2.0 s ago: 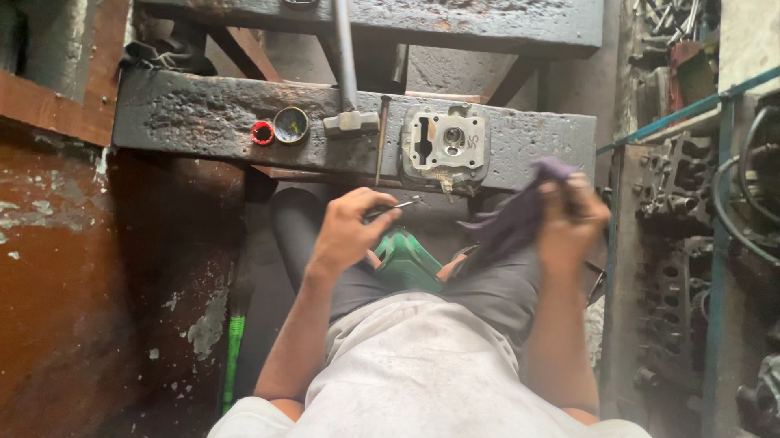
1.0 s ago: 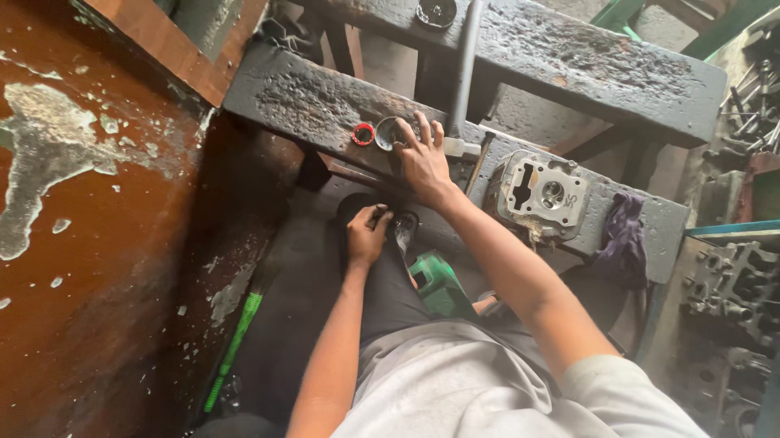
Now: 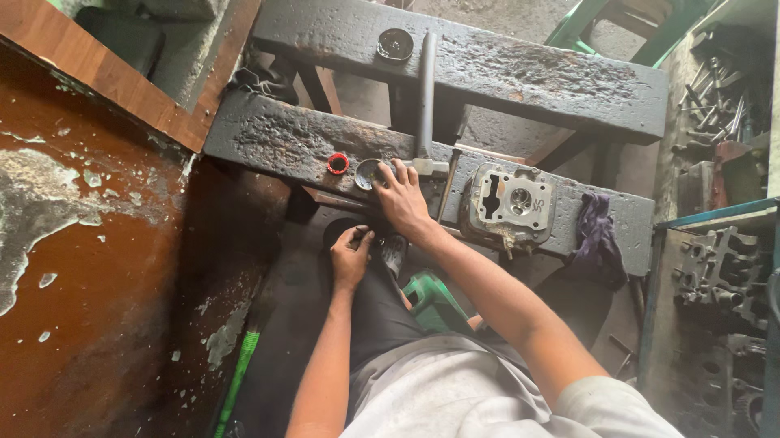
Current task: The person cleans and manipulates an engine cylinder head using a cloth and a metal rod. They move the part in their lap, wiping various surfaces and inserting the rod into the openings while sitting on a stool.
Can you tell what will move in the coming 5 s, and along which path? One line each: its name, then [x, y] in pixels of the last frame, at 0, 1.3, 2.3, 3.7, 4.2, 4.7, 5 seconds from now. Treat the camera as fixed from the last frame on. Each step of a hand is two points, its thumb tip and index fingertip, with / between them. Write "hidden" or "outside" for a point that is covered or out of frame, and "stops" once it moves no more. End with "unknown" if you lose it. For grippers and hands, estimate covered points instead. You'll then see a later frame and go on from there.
metal engine valve: [358, 237] [500, 261] [502, 274] [510, 286] [509, 283] stops
small round metal tin: [369, 174] [392, 178] stops
left hand: [372, 233]/[367, 229] [494, 256]/[496, 240] [498, 272]/[498, 259] [506, 284]/[517, 277] [509, 278]/[517, 273] [506, 278]/[511, 272] [506, 275]/[512, 266]
right hand: [386, 197]/[377, 182] [485, 313]/[539, 270] [487, 320]/[546, 287] [511, 313]/[553, 299] [512, 309]/[522, 277] [506, 295]/[519, 291] [506, 308]/[528, 290]

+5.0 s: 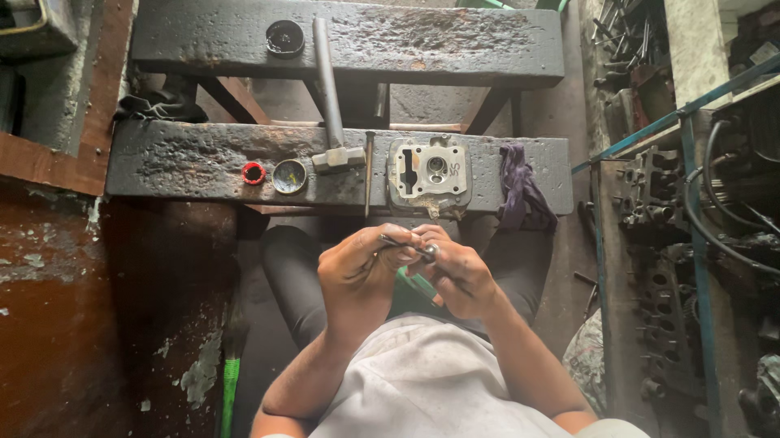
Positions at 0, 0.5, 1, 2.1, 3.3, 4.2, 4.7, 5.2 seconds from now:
metal engine valve: [411, 247] [417, 245] [427, 236] [424, 234] [415, 234] [415, 237] [345, 241] [351, 245]
left hand: [406, 244]/[407, 234] [407, 242]/[411, 233] [420, 233]/[420, 218] [416, 228]/[413, 214] [407, 227]/[401, 215] [408, 224]/[400, 217] [341, 234]/[338, 230] [353, 242]/[353, 239]
right hand: [426, 273]/[433, 252] [437, 263]/[438, 242] [436, 268]/[455, 227] [438, 261]/[438, 221] [439, 249]/[428, 234] [433, 259]/[430, 229] [363, 215]/[323, 178] [277, 185]/[246, 174]

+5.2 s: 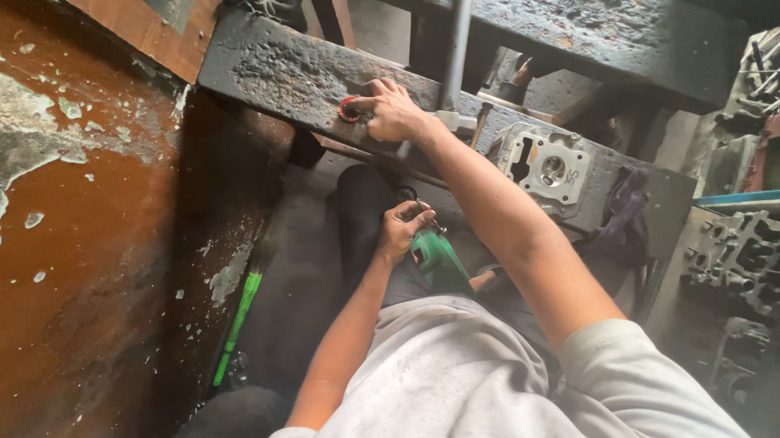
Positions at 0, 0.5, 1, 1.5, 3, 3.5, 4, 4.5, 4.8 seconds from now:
metal engine valve: [427, 215] [433, 217] [429, 220] [497, 187] [541, 201] [517, 198] [522, 199] [527, 209] [536, 225]
left hand: [431, 213]/[430, 210] [433, 213]/[432, 209] [427, 213]/[426, 208] [494, 178]/[491, 167] [534, 198]/[535, 183] [512, 190]/[508, 181] [518, 193]/[517, 183] [524, 203]/[520, 190] [543, 231]/[541, 220]
right hand: [377, 129]/[347, 106] [378, 129]/[346, 110] [388, 130]/[346, 96] [546, 274]/[550, 198] [551, 251]/[549, 208] [611, 219]/[614, 208] [613, 214]/[619, 216] [616, 227]/[642, 212] [560, 263]/[557, 222]

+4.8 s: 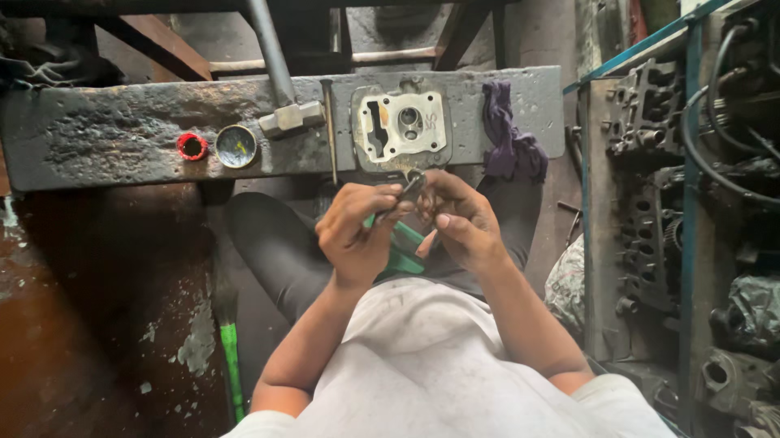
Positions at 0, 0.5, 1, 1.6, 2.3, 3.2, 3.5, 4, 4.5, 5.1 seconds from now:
purple cloth: [509, 136] [509, 136] [509, 136] [509, 136] [509, 136] [509, 136] [509, 136] [509, 136] [493, 124] [392, 232]
metal engine valve: [400, 197] [431, 188] [446, 165] [412, 142] [398, 133] [401, 139] [402, 139] [401, 143] [393, 142] [393, 142]
engine cylinder head: [401, 125] [401, 125] [398, 134] [395, 149] [392, 143] [394, 141] [394, 140] [392, 139] [385, 135] [385, 135]
left hand: [403, 204]/[388, 199] [412, 219]/[407, 209] [406, 176]/[395, 164] [406, 192]/[406, 181] [402, 185]/[401, 169] [403, 184]/[403, 169] [401, 183]/[402, 171] [396, 182]/[401, 170] [327, 201]/[343, 200] [384, 204]/[400, 205]
right hand: [444, 219]/[428, 177] [451, 186]/[468, 165] [460, 163]/[487, 146] [418, 146]/[431, 131] [418, 165]/[405, 130] [411, 170]/[411, 137] [405, 175]/[404, 147] [406, 171]/[406, 141] [494, 159]/[507, 133] [394, 238]/[394, 209]

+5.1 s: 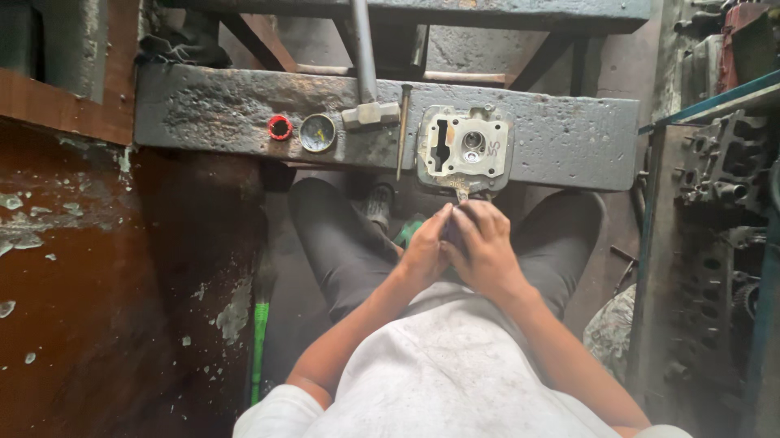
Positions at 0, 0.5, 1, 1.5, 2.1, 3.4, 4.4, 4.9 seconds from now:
purple cloth: [456, 231] [453, 243] [450, 252] [467, 272] [592, 254] [555, 146] [561, 150] [563, 152]
engine cylinder head: [464, 148] [464, 148] [464, 148] [464, 148] [464, 148] [464, 148] [495, 114] [473, 122]
green plastic stool: [411, 235] [411, 235] [411, 235] [411, 235] [411, 235] [419, 259] [423, 251] [421, 260]
left hand: [445, 209]/[460, 213] [468, 276]/[463, 249] [443, 261]/[441, 245] [449, 281]/[440, 275] [475, 290]/[471, 284] [436, 245]/[438, 239] [439, 230]/[433, 223] [309, 222]/[303, 218]
right hand: [451, 241]/[459, 213] [469, 224]/[450, 242] [459, 253]/[449, 241] [482, 248]/[488, 250] [621, 252]/[626, 257] [540, 165]/[579, 141] [508, 160]/[554, 107] [481, 171]/[538, 121]

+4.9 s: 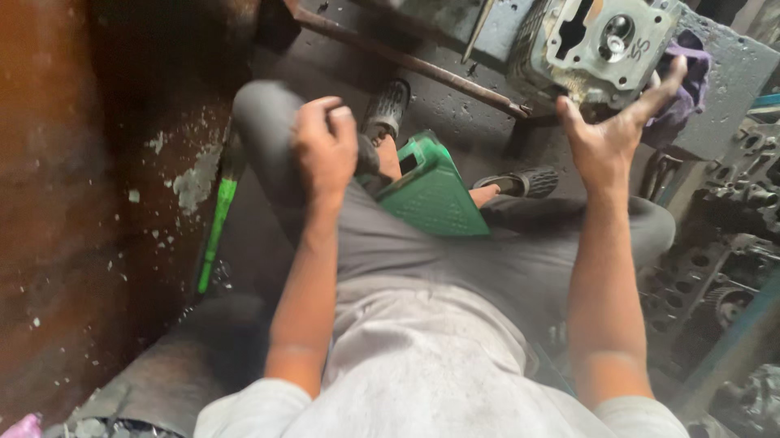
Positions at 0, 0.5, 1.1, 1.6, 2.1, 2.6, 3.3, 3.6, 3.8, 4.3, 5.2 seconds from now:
engine cylinder head: [603, 43] [584, 96] [574, 111] [593, 76] [588, 68] [586, 64] [597, 79] [590, 63] stops
left hand: [340, 115]/[334, 107] [305, 123]/[256, 96] [354, 110]/[348, 102] [509, 165]/[516, 110] [465, 166]/[461, 135] [471, 176]/[470, 149] [477, 106]/[483, 98] [449, 101]/[448, 52] [407, 30]/outside [317, 70]/[336, 53] [298, 190]/[297, 191]
right hand: [568, 116]/[680, 71] [602, 155]/[614, 128] [599, 163]/[610, 144] [623, 135]/[639, 110] [621, 130]/[631, 107] [620, 128]/[634, 104] [643, 140]/[685, 112] [573, 140]/[637, 84] [436, 81]/[533, 17] [476, 131]/[472, 117] [435, 205]/[437, 188]

